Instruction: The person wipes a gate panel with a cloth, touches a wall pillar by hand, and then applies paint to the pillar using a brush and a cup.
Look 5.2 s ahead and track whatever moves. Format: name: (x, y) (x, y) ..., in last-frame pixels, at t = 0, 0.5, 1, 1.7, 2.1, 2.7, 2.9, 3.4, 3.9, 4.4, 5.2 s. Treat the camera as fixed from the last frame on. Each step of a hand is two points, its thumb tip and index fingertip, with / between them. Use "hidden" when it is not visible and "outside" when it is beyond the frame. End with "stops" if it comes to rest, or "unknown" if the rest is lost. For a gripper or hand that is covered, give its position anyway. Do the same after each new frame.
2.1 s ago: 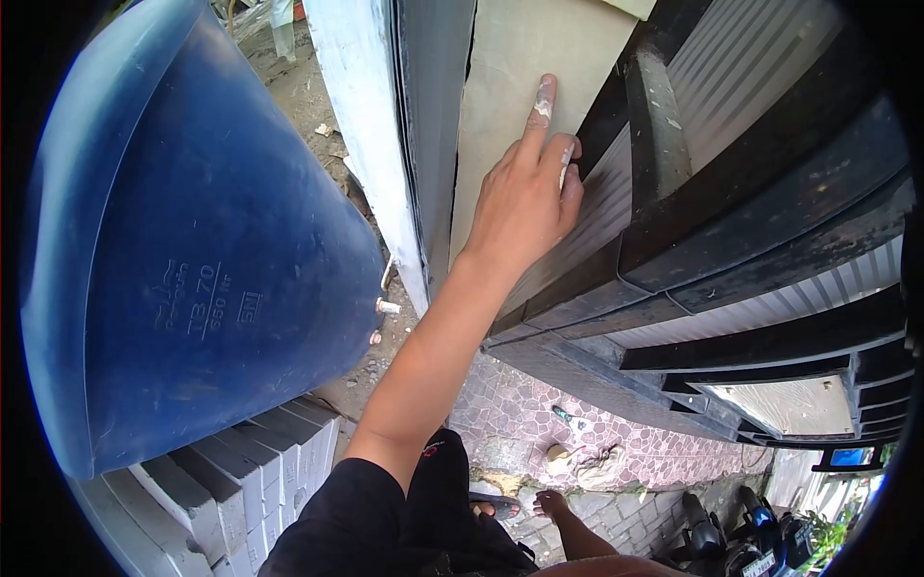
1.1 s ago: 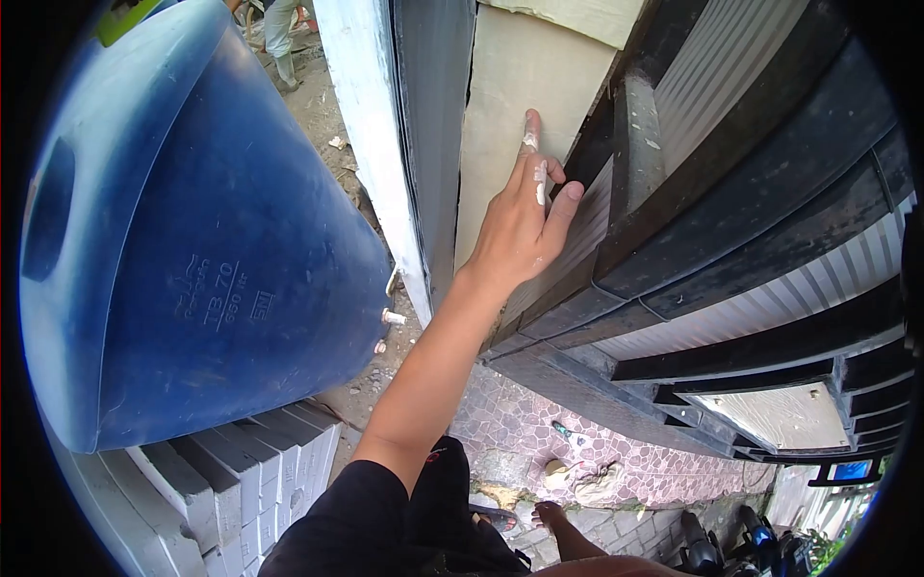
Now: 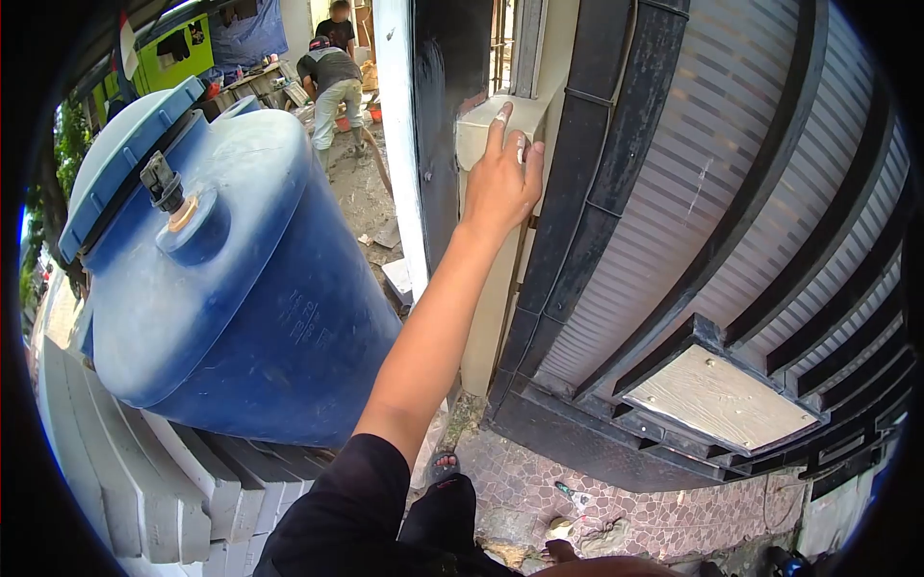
left hand: (534, 148)/(520, 147) (535, 130)/(515, 128) (491, 144)/(499, 158) (537, 89)/(531, 82) (537, 105)/(531, 100) (519, 105)/(521, 85) (495, 238)/(494, 217) (493, 282)/(491, 266) (449, 404)/(448, 404) (465, 440)/(461, 442) (508, 527)/(506, 523)
right hand: (542, 547)/(539, 547) (553, 549)/(551, 548) (560, 557)/(553, 559) (572, 554)/(569, 554) (563, 551)/(560, 549) (562, 522)/(558, 522) (550, 538)/(546, 537) (553, 551)/(549, 550) (527, 567)/(522, 567) outside (578, 523)/(580, 526)

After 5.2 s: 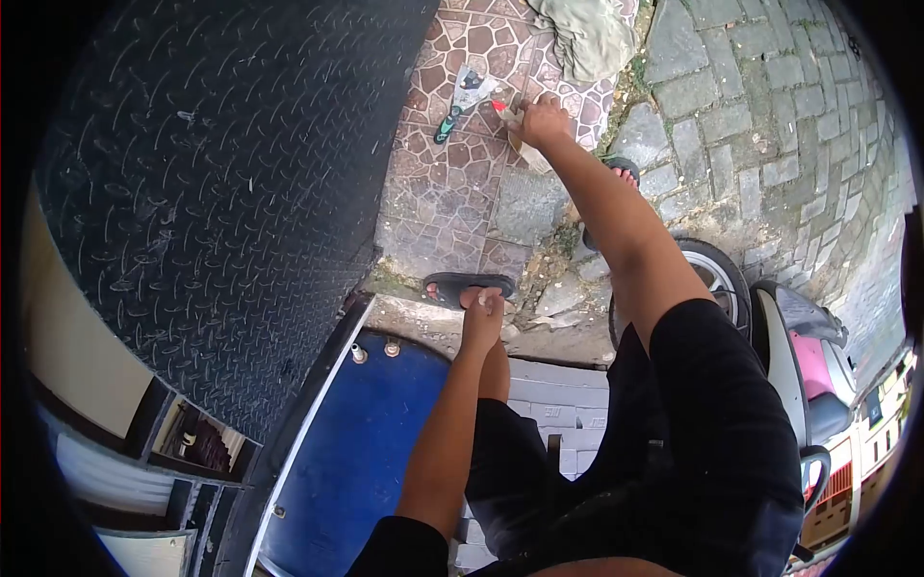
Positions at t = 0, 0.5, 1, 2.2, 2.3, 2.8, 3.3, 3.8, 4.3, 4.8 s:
small cup of cream paint: (518, 137) (518, 137) (527, 137) outside outside outside outside (303, 552) (306, 565) (309, 576)
paintbrush with red-tipped handle: (520, 134) (547, 139) (663, 171) outside outside outside outside (281, 570) (275, 564) (258, 572)
left hand: (496, 299)/(492, 293) (493, 163)/(482, 161) (519, 153)/(516, 169) outside/(409, 567) outside/(397, 569) outside outside/(325, 571) (296, 547)/(293, 538) (300, 561)/(292, 553) (309, 574)/(293, 565)
right hand: (512, 125)/(524, 109) (542, 130)/(548, 117) (689, 150)/(677, 151) outside outside outside outside outside outside/(275, 571) outside/(245, 571)

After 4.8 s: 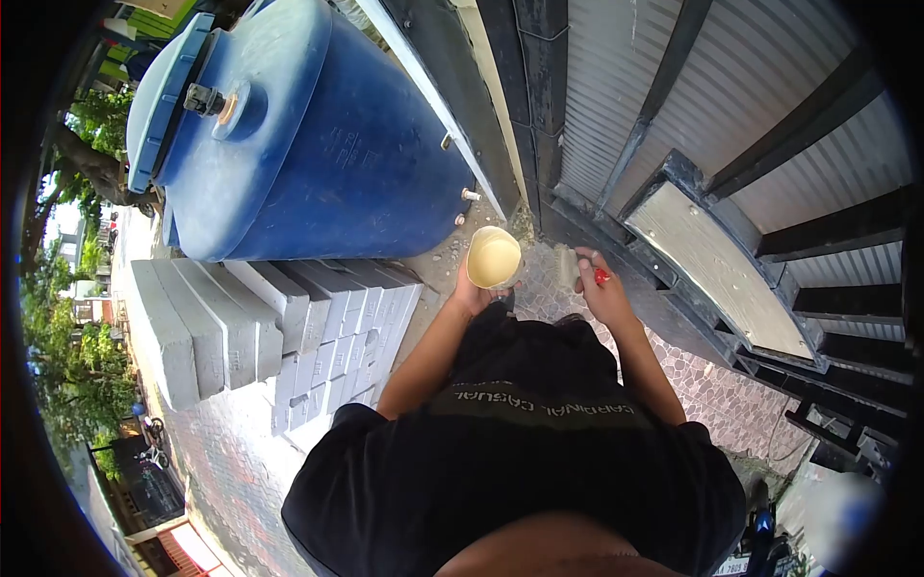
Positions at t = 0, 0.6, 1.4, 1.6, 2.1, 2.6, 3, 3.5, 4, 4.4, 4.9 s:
small cup of cream paint: (492, 258) (496, 271) (496, 206) (491, 194) (495, 184) (489, 186) (485, 190) (487, 200) (476, 189) (470, 193) (468, 194)
paintbrush with red-tipped handle: (576, 270) (595, 288) (567, 251) (553, 233) (546, 221) (540, 202) (525, 184) (504, 190) (480, 196) (467, 188) (436, 181)
left hand: (474, 242)/(510, 246) (481, 259)/(517, 261) (479, 182)/(507, 193) (475, 167)/(503, 182) (480, 153)/(507, 172) (473, 153)/(500, 180) (469, 155)/(493, 183) (468, 160)/(494, 184) (455, 153)/(489, 180) (452, 155)/(487, 177) (448, 158)/(483, 180)
right hand: (582, 261)/(579, 251) (606, 286)/(601, 286) (580, 253)/(577, 255) (565, 239)/(564, 238) (572, 238)/(564, 233) (581, 231)/(565, 216) (556, 215)/(552, 201) (535, 216)/(533, 205) (519, 186)/(509, 195) (493, 169)/(492, 189) (446, 167)/(452, 187)

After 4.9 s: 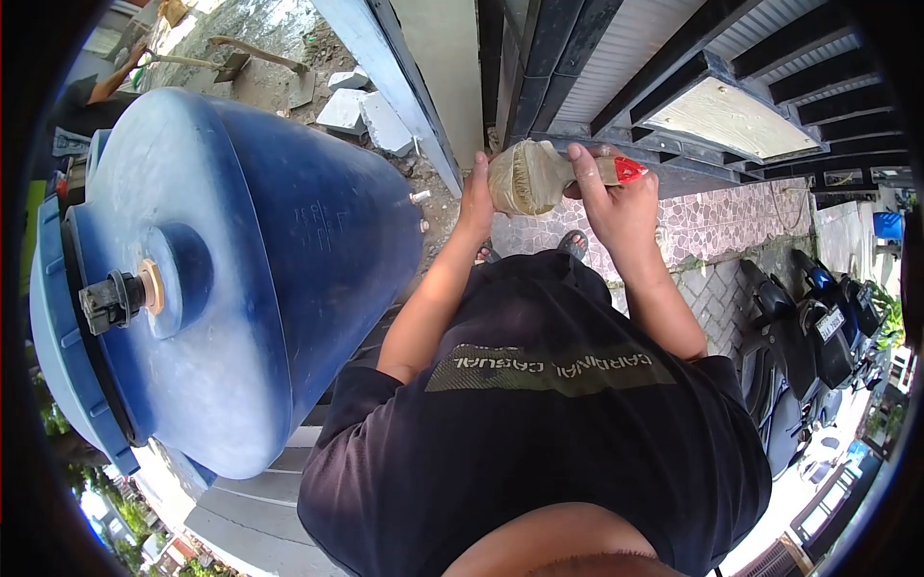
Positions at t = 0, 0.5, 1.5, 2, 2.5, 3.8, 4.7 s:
small cup of cream paint: (514, 179) (519, 182) (521, 192) (521, 187) (527, 177) (538, 163) (485, 160)
paintbrush with red-tipped handle: (557, 175) (554, 179) (554, 192) (565, 193) (573, 184) (600, 172) (549, 160)
left hand: (475, 153)/(511, 157) (470, 156)/(512, 154) (474, 163)/(518, 163) (485, 159)/(521, 159) (489, 152)/(527, 155) (499, 142)/(541, 154) (453, 138)/(501, 141)
right hand: (572, 151)/(577, 171) (562, 160)/(570, 180) (554, 181)/(566, 183) (563, 201)/(573, 189) (572, 195)/(579, 183) (608, 196)/(615, 180) (577, 183)/(578, 165)

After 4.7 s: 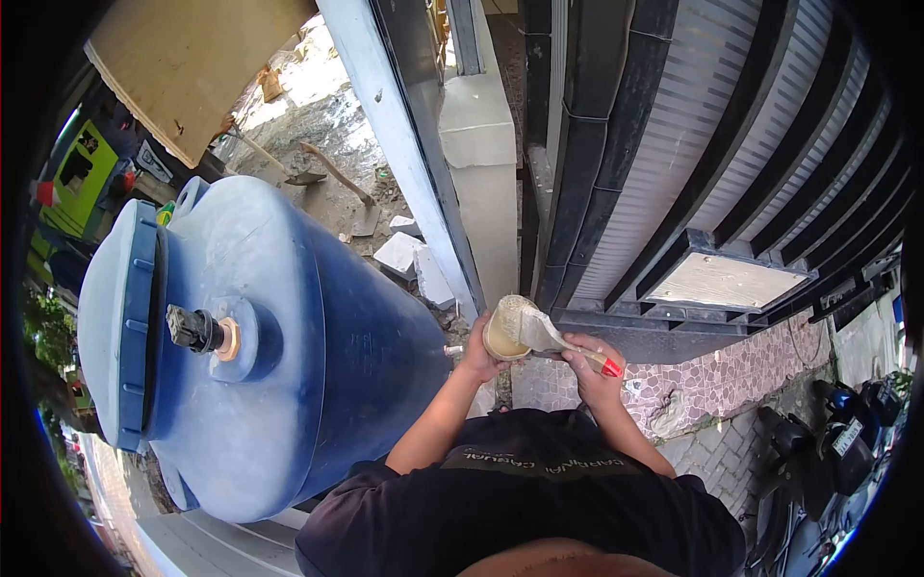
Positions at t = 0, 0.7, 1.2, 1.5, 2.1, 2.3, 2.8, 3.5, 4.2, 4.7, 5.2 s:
small cup of cream paint: (507, 330) (536, 318) (552, 330) (560, 341) (535, 319) (510, 315) (470, 301) (447, 293) (447, 316) stops
paintbrush with red-tipped handle: (549, 336) (588, 311) (611, 315) (618, 324) (598, 307) (571, 296) (536, 272) (509, 136) (484, 58) (480, 74) (478, 70)
left hand: (485, 310)/(522, 316) (510, 299)/(546, 294) (525, 317)/(557, 303) (533, 329)/(560, 311) (513, 302)/(542, 290) (478, 309)/(517, 285) (446, 322)/(480, 266) (449, 336)/(458, 273) (444, 361)/(443, 283) (439, 363)/(442, 286) (435, 364)/(441, 290)
right hand: (568, 354)/(570, 340) (629, 321)/(620, 315) (656, 314)/(646, 308) (663, 321)/(652, 317) (634, 322)/(625, 313) (611, 312)/(602, 304) (583, 283)/(572, 273) (513, 152)/(526, 146) (487, 47)/(500, 55) (482, 61)/(496, 69) (480, 60)/(494, 64)

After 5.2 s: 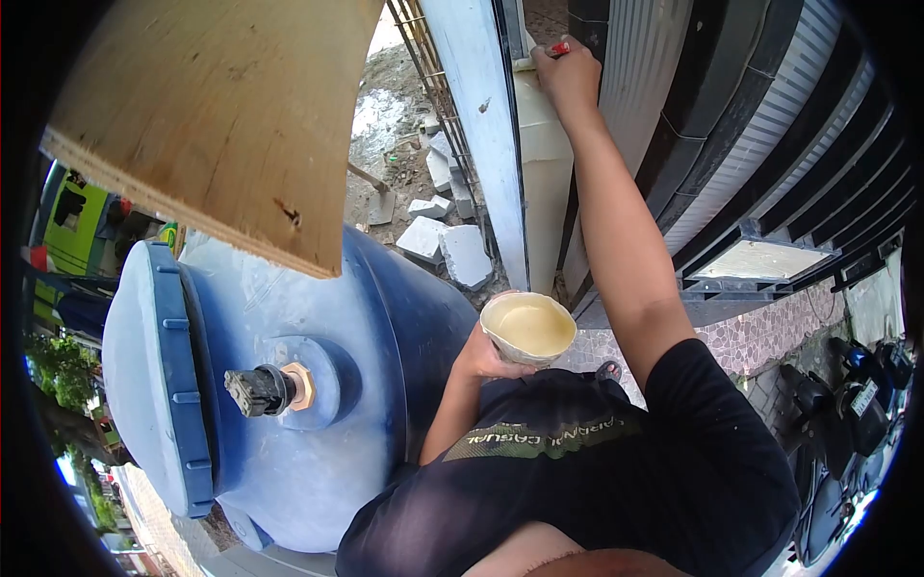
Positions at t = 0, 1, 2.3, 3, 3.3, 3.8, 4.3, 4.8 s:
paintbrush with red-tipped handle: (537, 59) (561, 66) hidden (562, 118) (572, 67) (548, 76) (539, 34) (523, 59)
right hand: (540, 49)/(553, 53) (561, 52)/(574, 53) unknown

